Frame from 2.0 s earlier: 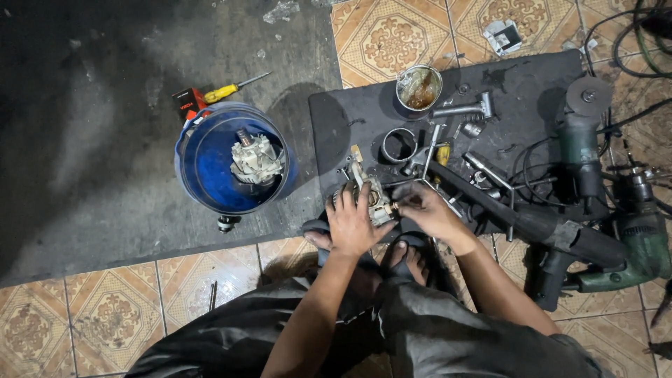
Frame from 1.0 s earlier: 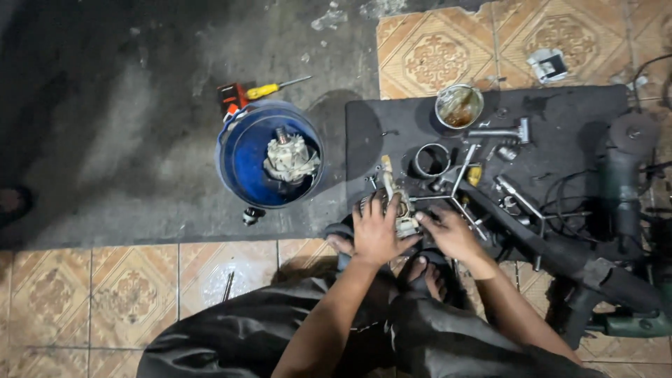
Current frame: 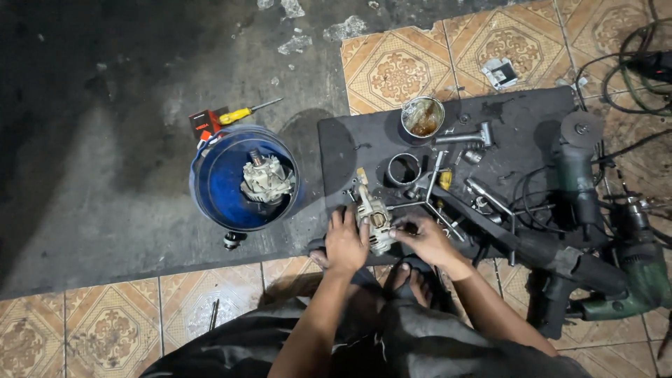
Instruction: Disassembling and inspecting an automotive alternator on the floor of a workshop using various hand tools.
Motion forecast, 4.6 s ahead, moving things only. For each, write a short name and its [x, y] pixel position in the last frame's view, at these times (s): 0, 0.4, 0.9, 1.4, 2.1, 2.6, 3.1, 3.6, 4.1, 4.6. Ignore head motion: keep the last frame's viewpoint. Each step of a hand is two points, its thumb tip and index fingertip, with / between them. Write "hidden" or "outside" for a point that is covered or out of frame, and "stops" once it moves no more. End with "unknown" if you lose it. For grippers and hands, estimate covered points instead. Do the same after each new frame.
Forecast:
silver alternator rear housing: [376, 223] [379, 221] [372, 213] [372, 213] [375, 214] [458, 188] [458, 194] [495, 183] stops
alternator stator with attached rectifier: hidden hidden [353, 230] [353, 230] [348, 232] [360, 221] [372, 225] [377, 228] stops
left hand: [368, 222]/[354, 205] [373, 223]/[357, 205] [389, 232]/[388, 226] [269, 188]/[274, 198] [332, 227]/[331, 237] [321, 203]/[339, 203] [328, 205]/[352, 203] [330, 201]/[353, 207] [333, 201]/[355, 207] [333, 200]/[359, 203]
right hand: [392, 235]/[395, 228] [401, 226]/[404, 232] [422, 213]/[421, 216] [408, 213]/[416, 210] [383, 223]/[393, 213] [504, 193]/[477, 183] [497, 200]/[474, 200] [458, 221]/[449, 222] [408, 270]/[409, 270] [403, 268]/[405, 269]

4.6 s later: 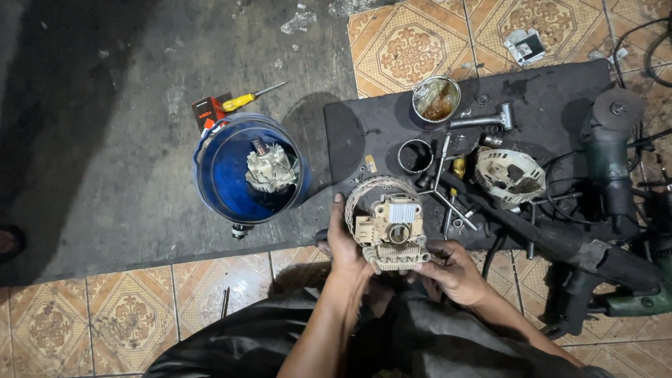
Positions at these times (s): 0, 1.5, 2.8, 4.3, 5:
alternator stator with attached rectifier: [388, 223] [432, 223] [439, 278] [427, 255] [441, 237]
left hand: [338, 190]/[365, 192] [424, 231]/[406, 237] [409, 376]/[399, 228] [441, 340]/[358, 202] [441, 284]/[363, 241]
right hand: [410, 260]/[413, 261] [437, 273]/[422, 183] outside/[490, 186] [460, 320]/[505, 213] [486, 289]/[507, 262]

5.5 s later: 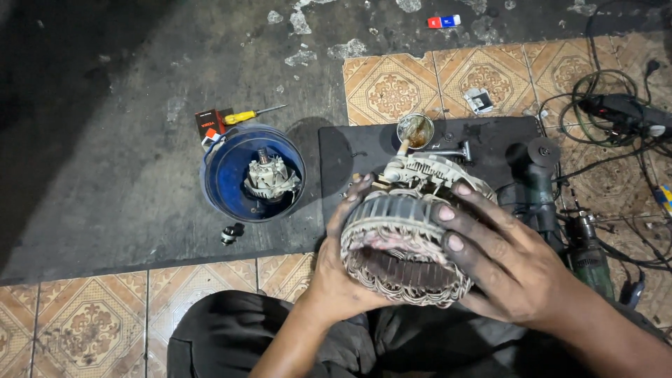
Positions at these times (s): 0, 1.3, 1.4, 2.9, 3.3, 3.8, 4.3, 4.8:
alternator stator with attached rectifier: [410, 236] [414, 235] [416, 234] [412, 229] [425, 228] [421, 230] stops
left hand: [415, 300]/[359, 200] [426, 301]/[362, 187] [427, 301]/[362, 188] [426, 299]/[360, 189] [432, 296]/[366, 191] [430, 295]/[367, 195] [419, 291]/[368, 197] [409, 292]/[367, 196]
right hand: [445, 288]/[449, 233] [436, 290]/[462, 182] [435, 290]/[465, 180] [438, 288]/[459, 173] [458, 297]/[456, 169] [450, 292]/[448, 168] [443, 282]/[454, 176] [445, 284]/[456, 175]

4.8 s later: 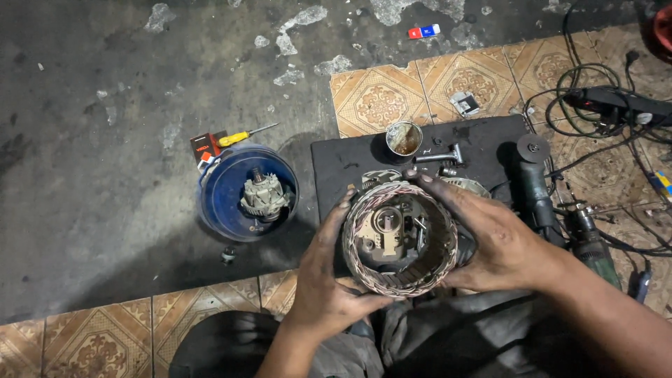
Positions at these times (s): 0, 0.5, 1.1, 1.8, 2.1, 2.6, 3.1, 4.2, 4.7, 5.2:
alternator stator with attached rectifier: [400, 238] [400, 237] [400, 238] [399, 238] [399, 238] [402, 241] [398, 235] [366, 254] [366, 258] [371, 245]
left hand: [399, 298]/[348, 206] [405, 293]/[349, 204] [405, 294]/[349, 205] [404, 296]/[350, 205] [404, 295]/[348, 205] [408, 293]/[345, 211] [418, 293]/[354, 197] [312, 236]/[374, 210] [317, 229]/[380, 209] [321, 222]/[382, 205]
right hand: [434, 287]/[431, 179] [435, 283]/[433, 180] [434, 284]/[433, 179] [432, 281]/[434, 179] [432, 281]/[439, 183] [438, 278]/[441, 189] [415, 292]/[414, 186] [404, 288]/[390, 221] [402, 296]/[391, 230] [412, 269]/[398, 203]

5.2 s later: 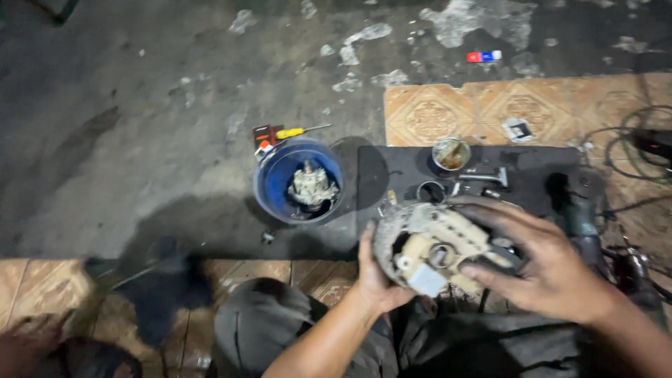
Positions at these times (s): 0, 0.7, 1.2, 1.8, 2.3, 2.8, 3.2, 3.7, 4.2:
alternator stator with attached rectifier: [425, 250] [439, 238] [448, 239] [443, 240] [439, 235] [436, 231] [431, 229] [434, 232] [427, 235]
left hand: [378, 221]/[437, 216] [397, 229]/[428, 219] [442, 267]/[417, 199] [457, 285]/[412, 200] [455, 273]/[410, 200] [448, 269]/[404, 200] [449, 265]/[402, 194] [450, 266]/[411, 196] [442, 263]/[406, 199]
right hand: [467, 276]/[461, 211] [474, 230]/[475, 192] [498, 242]/[476, 192] [498, 269]/[478, 204] [506, 255]/[485, 218] [495, 260]/[476, 219] [480, 245]/[475, 221] [484, 237]/[479, 217] [475, 259]/[472, 207]

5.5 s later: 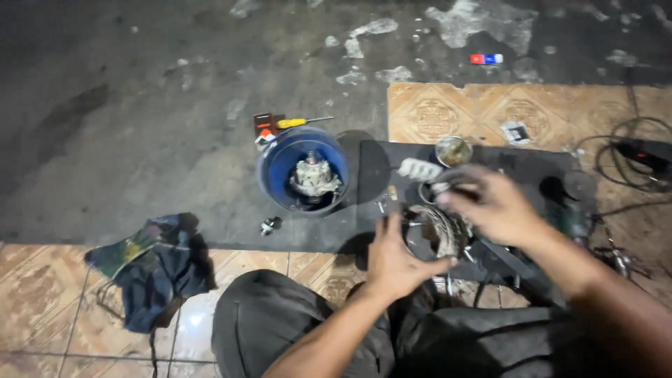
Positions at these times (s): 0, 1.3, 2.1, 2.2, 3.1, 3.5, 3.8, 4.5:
silver alternator rear housing: hidden [500, 202] [329, 172] [329, 172] [329, 172] [329, 172] [329, 172] hidden
alternator stator with attached rectifier: [434, 231] [377, 242] [383, 255] [388, 256] [413, 256] [406, 254] [405, 254] [401, 256]
left hand: [450, 264]/[402, 212] [375, 237]/[352, 235] [365, 233]/[378, 247] [365, 232]/[379, 247] [410, 268]/[383, 254] [396, 273]/[380, 266] [389, 272]/[377, 265] [365, 269]/[366, 269]
right hand: [445, 202]/[441, 185] [511, 214]/[528, 199] [399, 160]/[409, 165] [446, 181]/[458, 186] [419, 269]/[431, 246] [412, 264]/[423, 242] [417, 259]/[422, 240] outside

